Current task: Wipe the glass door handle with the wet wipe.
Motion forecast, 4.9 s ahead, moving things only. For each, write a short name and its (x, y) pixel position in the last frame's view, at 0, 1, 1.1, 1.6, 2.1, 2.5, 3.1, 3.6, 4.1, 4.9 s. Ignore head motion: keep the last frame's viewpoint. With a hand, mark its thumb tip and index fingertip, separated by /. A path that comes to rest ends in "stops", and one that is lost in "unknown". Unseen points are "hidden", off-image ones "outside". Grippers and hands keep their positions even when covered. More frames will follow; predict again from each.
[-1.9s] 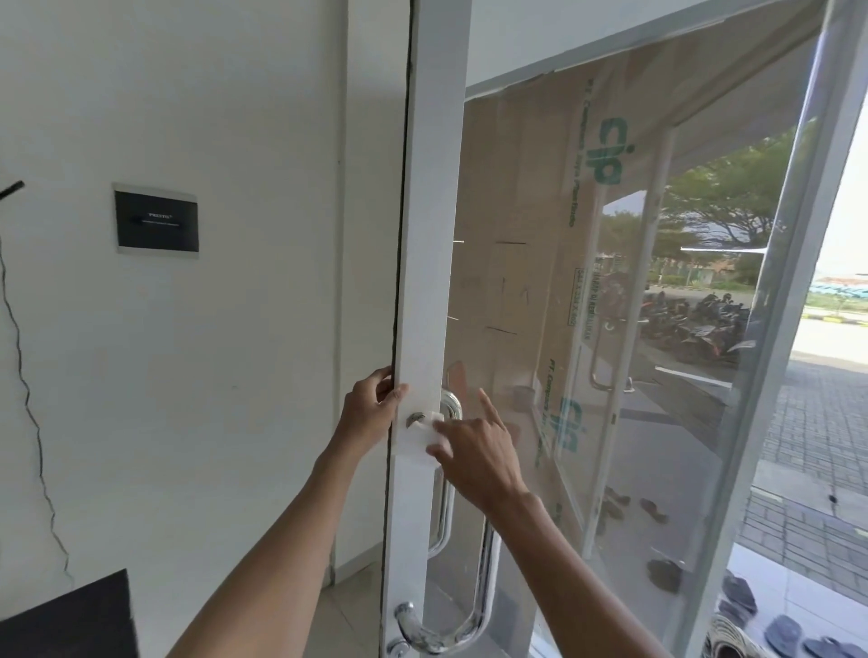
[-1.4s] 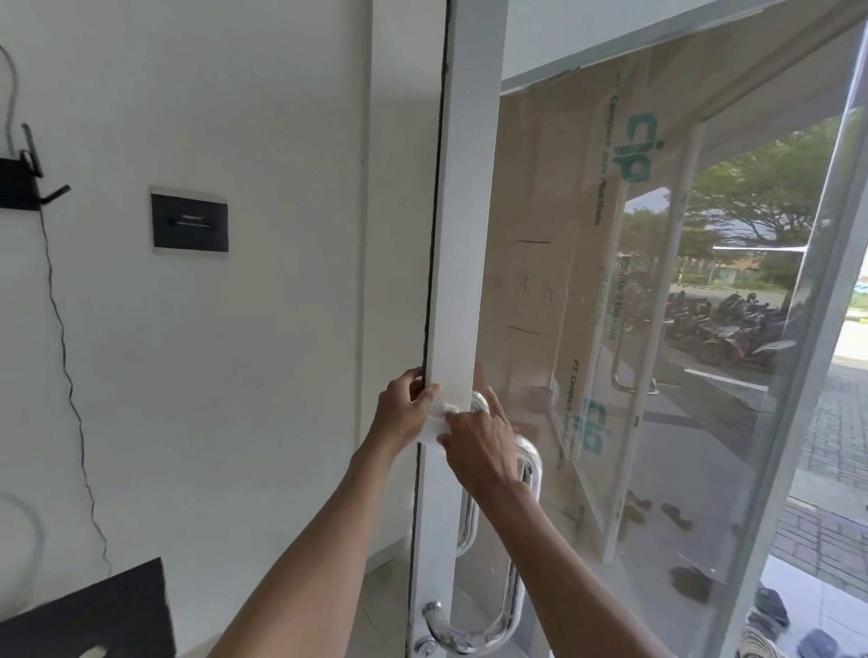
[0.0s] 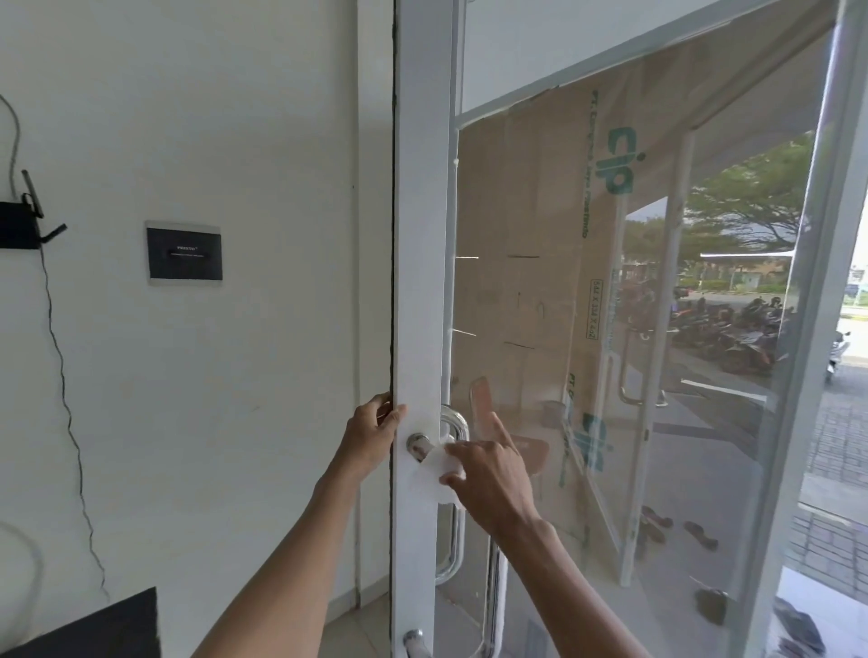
white wet wipe: (439, 468) (460, 475) (465, 473) (491, 488) (491, 570) (495, 510) (489, 491) (489, 568) (489, 560) (484, 634)
left hand: (403, 405)/(403, 398) (404, 406)/(401, 400) (404, 407)/(401, 401) (405, 407)/(401, 404) (404, 408)/(401, 405) (404, 408)/(401, 406) (400, 407)/(395, 435) (401, 435)/(404, 448) (399, 453)/(400, 465) (397, 473)/(398, 491)
right hand: (441, 474)/(448, 455) (474, 481)/(476, 452) (477, 486)/(482, 451) (491, 489)/(509, 472) (487, 571)/(502, 572) (489, 511)/(511, 500) (488, 490)/(502, 486) (490, 562)/(499, 569) (489, 559)/(497, 569) (491, 638)/(500, 655)

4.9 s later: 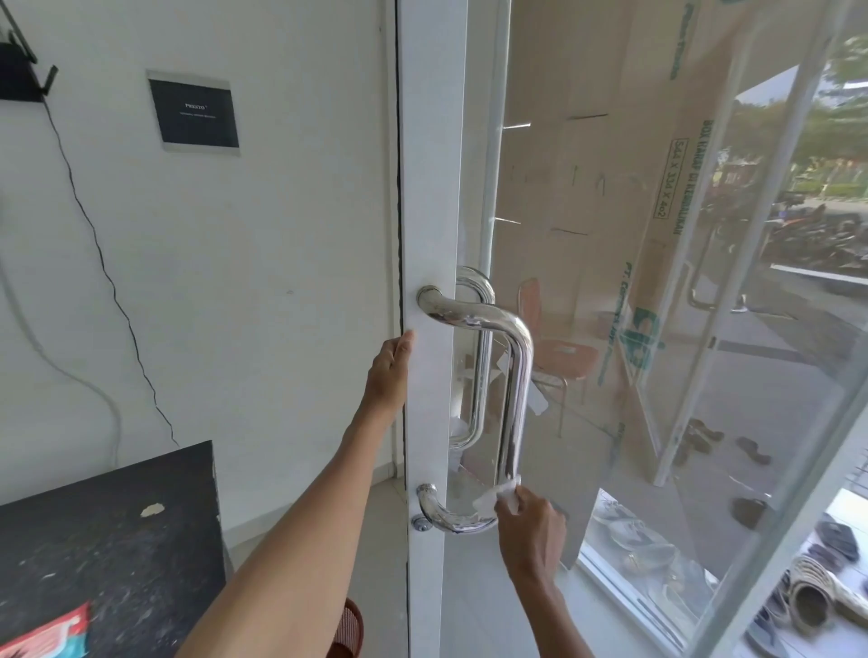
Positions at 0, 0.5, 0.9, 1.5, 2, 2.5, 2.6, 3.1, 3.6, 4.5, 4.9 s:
white wet wipe: (496, 498) (507, 434) (500, 479) (497, 489) (499, 469) (497, 470) (496, 478) (479, 510) (466, 511) (478, 544) (464, 513)
left hand: (408, 333)/(411, 356) (408, 350)/(413, 360) (409, 374)/(412, 370) (414, 405)/(418, 409) (415, 420)/(416, 416) (415, 428)/(416, 425) (414, 428)/(416, 426) (414, 431)/(415, 429) stops
right hand: (503, 503)/(511, 518) (511, 440)/(520, 431) (508, 491)/(507, 486) (500, 501)/(502, 493) (496, 479)/(510, 464) (503, 471)/(509, 466) (501, 484)/(505, 487) (473, 507)/(481, 532) (460, 507)/(463, 509) (472, 544)/(470, 544) (476, 574)/(478, 510)

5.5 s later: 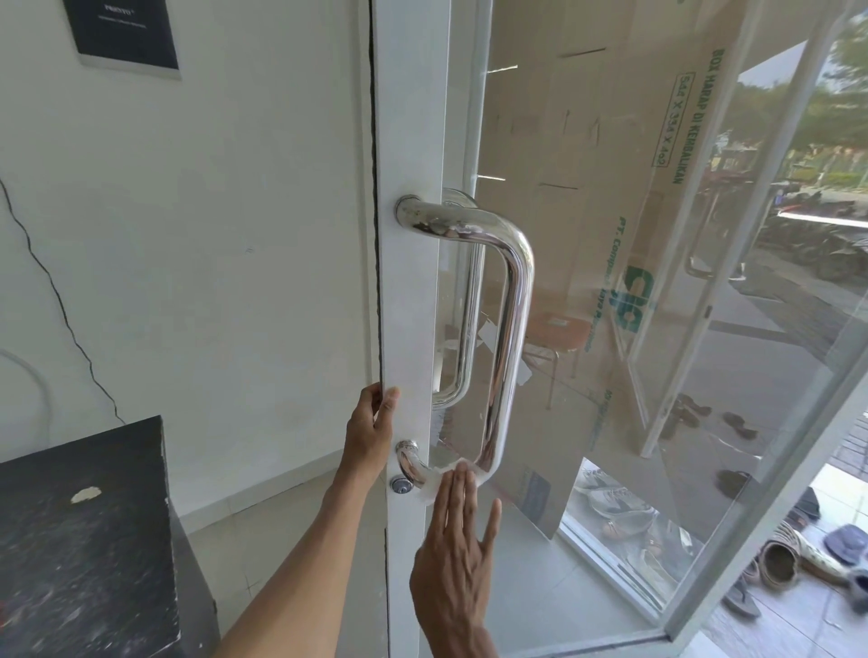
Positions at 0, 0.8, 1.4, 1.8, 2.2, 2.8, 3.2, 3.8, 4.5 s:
white wet wipe: (445, 478) (430, 477) (415, 473) (408, 466) (397, 458) (396, 453) (398, 453) (395, 446) (402, 440)
right hand: (431, 573)/(451, 491) (412, 528)/(446, 464) (401, 513)/(437, 454) (399, 500)/(428, 443) (391, 498)/(411, 437) (392, 490)/(409, 431) (390, 492)/(409, 433) (391, 483)/(404, 425) (391, 474)/(410, 421)

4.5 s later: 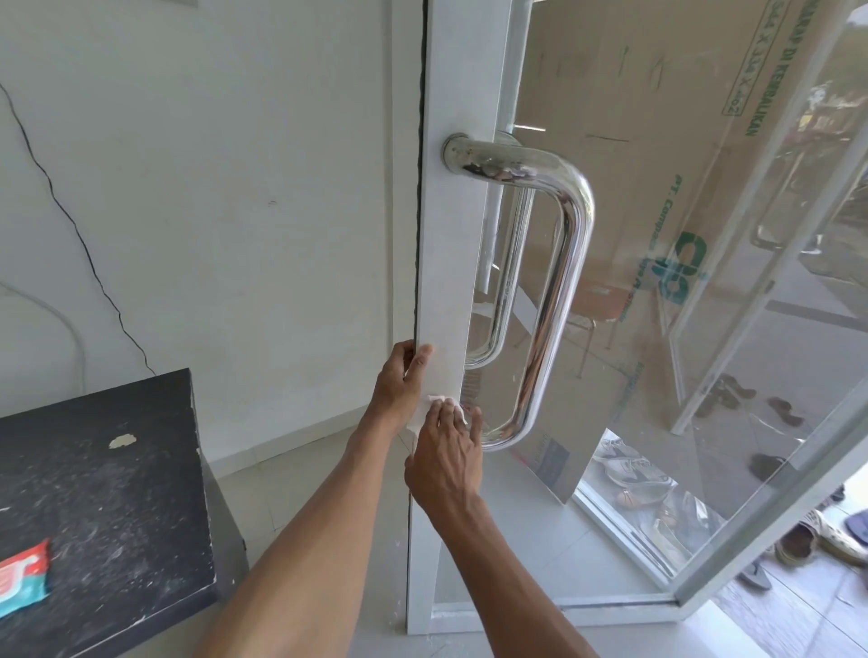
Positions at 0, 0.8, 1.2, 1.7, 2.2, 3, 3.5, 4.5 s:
white wet wipe: (437, 408) (435, 407) (440, 409) (431, 408) (434, 403) (434, 417) (442, 423) (502, 435)
right hand: (425, 443)/(445, 389) (420, 448)/(442, 393) (436, 451)/(459, 401) (436, 447)/(445, 389) (432, 442)/(442, 388) (446, 452)/(460, 420) (442, 463)/(469, 412) (519, 476)/(510, 420)

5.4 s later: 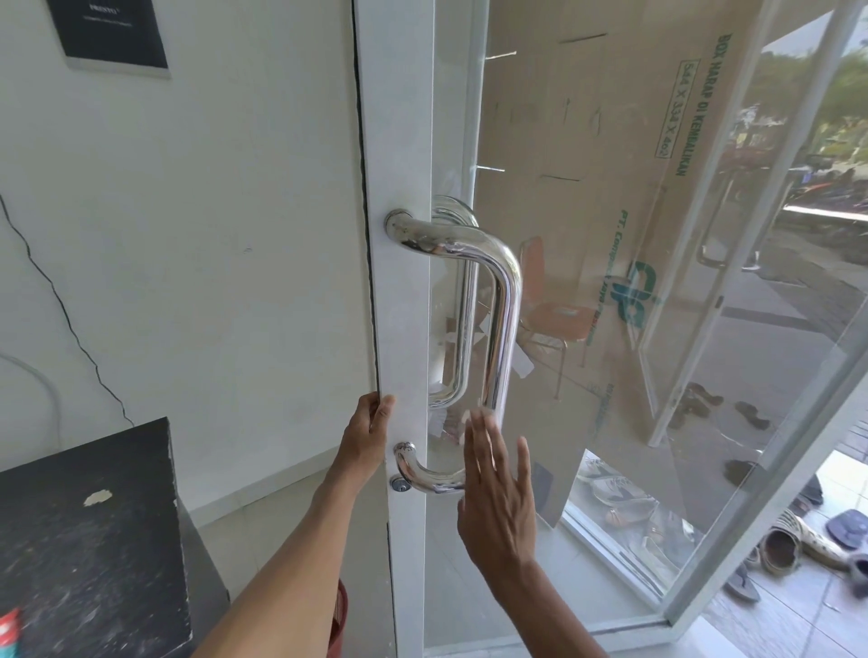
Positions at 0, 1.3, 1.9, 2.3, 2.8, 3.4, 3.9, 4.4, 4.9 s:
white wet wipe: (471, 423) (468, 480) (489, 461) (495, 400) (498, 457) (498, 445) (505, 441) (525, 317) (515, 243)
left hand: (389, 396)/(391, 399) (389, 398)/(391, 400) (389, 398)/(390, 400) (389, 399)/(391, 401) (388, 399)/(390, 402) (389, 397)/(390, 400) (390, 396)/(394, 404) (379, 294)/(384, 296) (379, 282)/(389, 285)
right hand: (492, 501)/(480, 422) (440, 505)/(470, 494) (448, 475)/(472, 449) (504, 393)/(485, 390) (528, 426)/(465, 441) (519, 423)/(488, 429) (524, 410)/(480, 439) (551, 300)/(512, 353) (549, 233)/(519, 224)

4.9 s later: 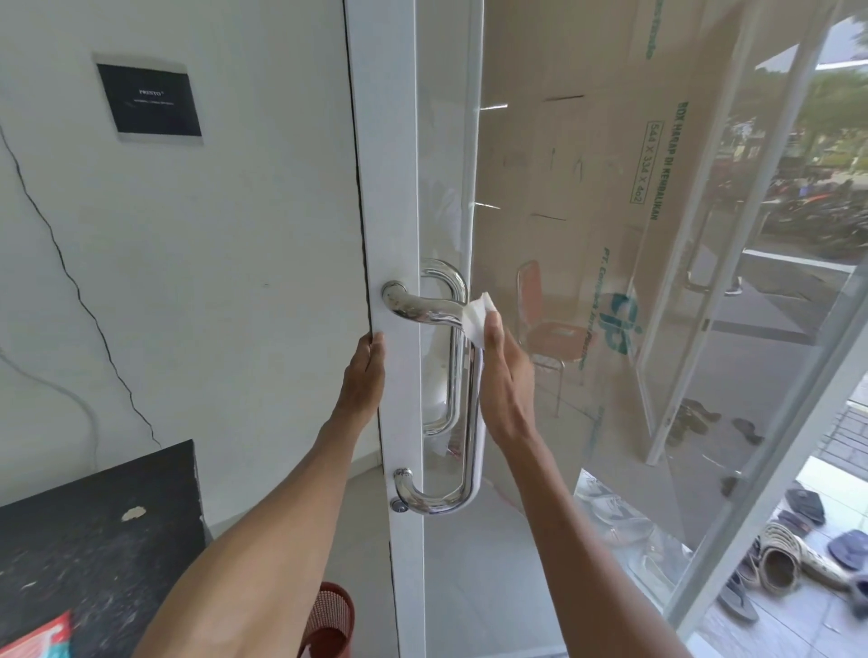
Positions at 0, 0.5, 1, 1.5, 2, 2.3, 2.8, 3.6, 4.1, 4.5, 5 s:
white wet wipe: (476, 317) (447, 298) (453, 294) (435, 295) (391, 294) (387, 295) (380, 279) hidden hidden (393, 262) (391, 266)
left hand: (377, 336)/(386, 335) (378, 327)/(386, 333) (377, 324)/(374, 323) (378, 321)/(375, 321) (376, 327)/(374, 324) (377, 325)/(378, 321) stops
right hand: (497, 314)/(481, 300) (454, 306)/(456, 293) (445, 300)/(460, 287) (440, 298)/(449, 287) (422, 311)/(404, 309) (412, 307)/(397, 306) (405, 309)/(392, 317) (401, 306)/(387, 299) (404, 298)/(394, 296) (382, 300)/(368, 306) (400, 309)/(394, 305)

